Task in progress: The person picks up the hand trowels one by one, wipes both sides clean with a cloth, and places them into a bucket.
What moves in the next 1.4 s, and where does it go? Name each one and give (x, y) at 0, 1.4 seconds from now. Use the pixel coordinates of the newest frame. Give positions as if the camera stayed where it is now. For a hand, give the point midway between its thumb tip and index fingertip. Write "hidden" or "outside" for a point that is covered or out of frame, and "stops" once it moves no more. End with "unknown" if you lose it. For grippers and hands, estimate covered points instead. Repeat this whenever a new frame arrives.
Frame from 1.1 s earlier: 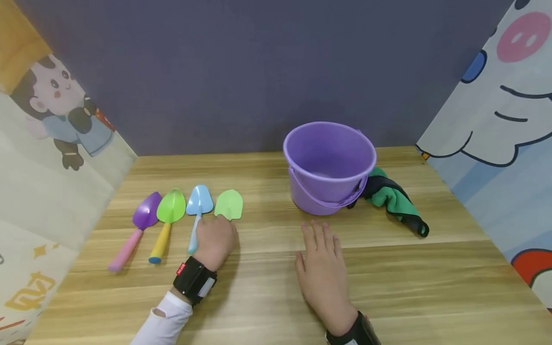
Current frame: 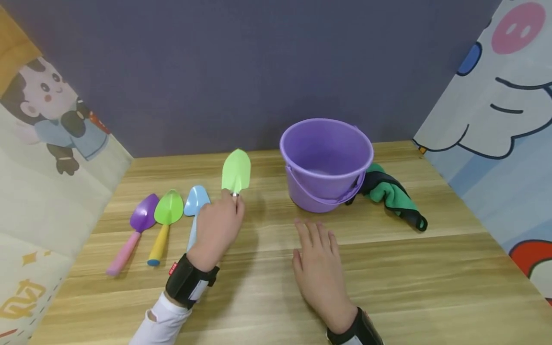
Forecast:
light green trowel with wooden handle: (235, 188) (278, 137)
green cloth with black trim: (390, 194) (377, 184)
left hand: (235, 205) (275, 148)
right hand: (299, 238) (383, 170)

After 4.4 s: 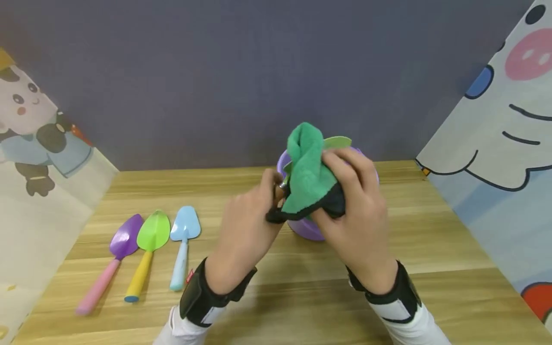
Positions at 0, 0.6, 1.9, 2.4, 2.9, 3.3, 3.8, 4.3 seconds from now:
light green trowel with wooden handle: (284, 182) (279, 188) (285, 186) (280, 186) (278, 187) (277, 188) (271, 183) (271, 183)
green cloth with black trim: (310, 177) (306, 178) (336, 163) (340, 159) (341, 160) (351, 156) (370, 155) (343, 181)
left hand: (284, 188) (278, 192) (283, 200) (278, 192) (278, 191) (276, 194) (269, 192) (269, 192)
right hand: (325, 175) (315, 173) (350, 155) (351, 155) (351, 154) (360, 152) (378, 150) (353, 176)

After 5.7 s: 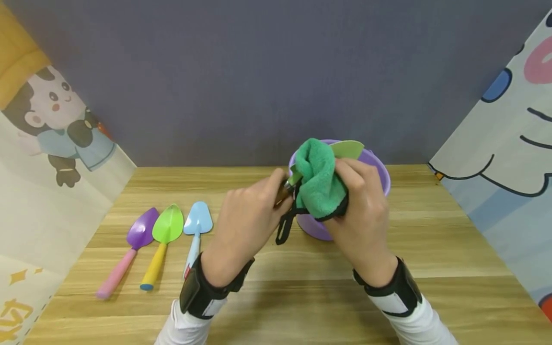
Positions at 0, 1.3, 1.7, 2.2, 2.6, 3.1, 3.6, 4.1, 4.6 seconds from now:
light green trowel with wooden handle: (292, 180) (291, 180) (290, 180) (291, 179) (290, 175) (283, 171) (281, 172) (286, 178) (278, 189)
green cloth with black trim: (320, 181) (342, 169) (351, 162) (361, 157) (364, 155) (383, 151) (366, 169) (319, 192) (302, 197)
left hand: (292, 190) (288, 187) (290, 185) (290, 185) (290, 181) (281, 177) (276, 177) (283, 182) (275, 192)
right hand: (330, 177) (355, 161) (366, 153) (373, 150) (376, 148) (391, 146) (376, 162) (328, 188) (309, 193)

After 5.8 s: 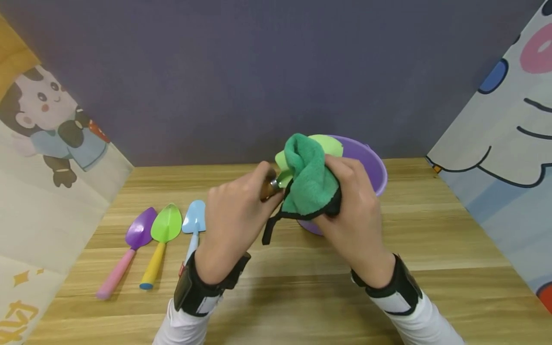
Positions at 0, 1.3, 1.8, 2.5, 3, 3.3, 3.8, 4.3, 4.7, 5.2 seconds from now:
light green trowel with wooden handle: (284, 179) (279, 182) (278, 184) (277, 183) (274, 187) (275, 187) (279, 185) stops
green cloth with black trim: (310, 180) (335, 164) (343, 161) (332, 182) (299, 198) (296, 196) (301, 190) (308, 183) (316, 176) (321, 173)
left hand: (279, 184) (277, 184) (275, 186) (274, 186) (275, 191) (268, 188) (274, 187) stops
right hand: (319, 177) (341, 160) (351, 158) (341, 179) (308, 194) (306, 192) (312, 187) (319, 181) (326, 175) (328, 172)

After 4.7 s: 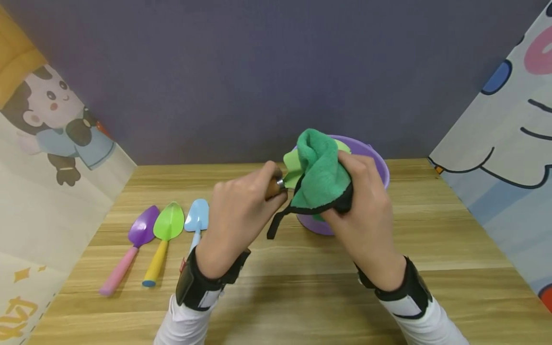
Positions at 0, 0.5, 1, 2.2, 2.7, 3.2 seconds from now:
green cloth with black trim: (321, 175) (327, 172) (329, 171) (335, 168) (340, 166) (359, 157)
right hand: (331, 174) (333, 171) (335, 169) (343, 165) (346, 162) (365, 153)

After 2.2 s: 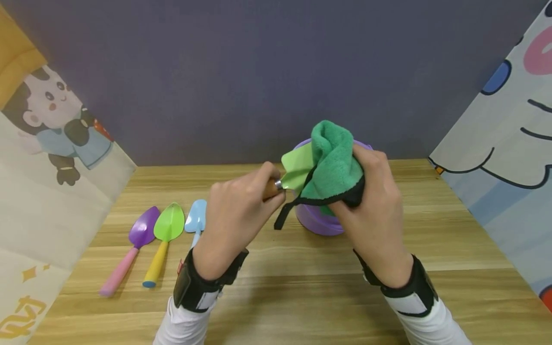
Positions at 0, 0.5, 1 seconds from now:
green cloth with black trim: (334, 168) (339, 166) (357, 157)
right hand: (341, 165) (344, 163) (363, 153)

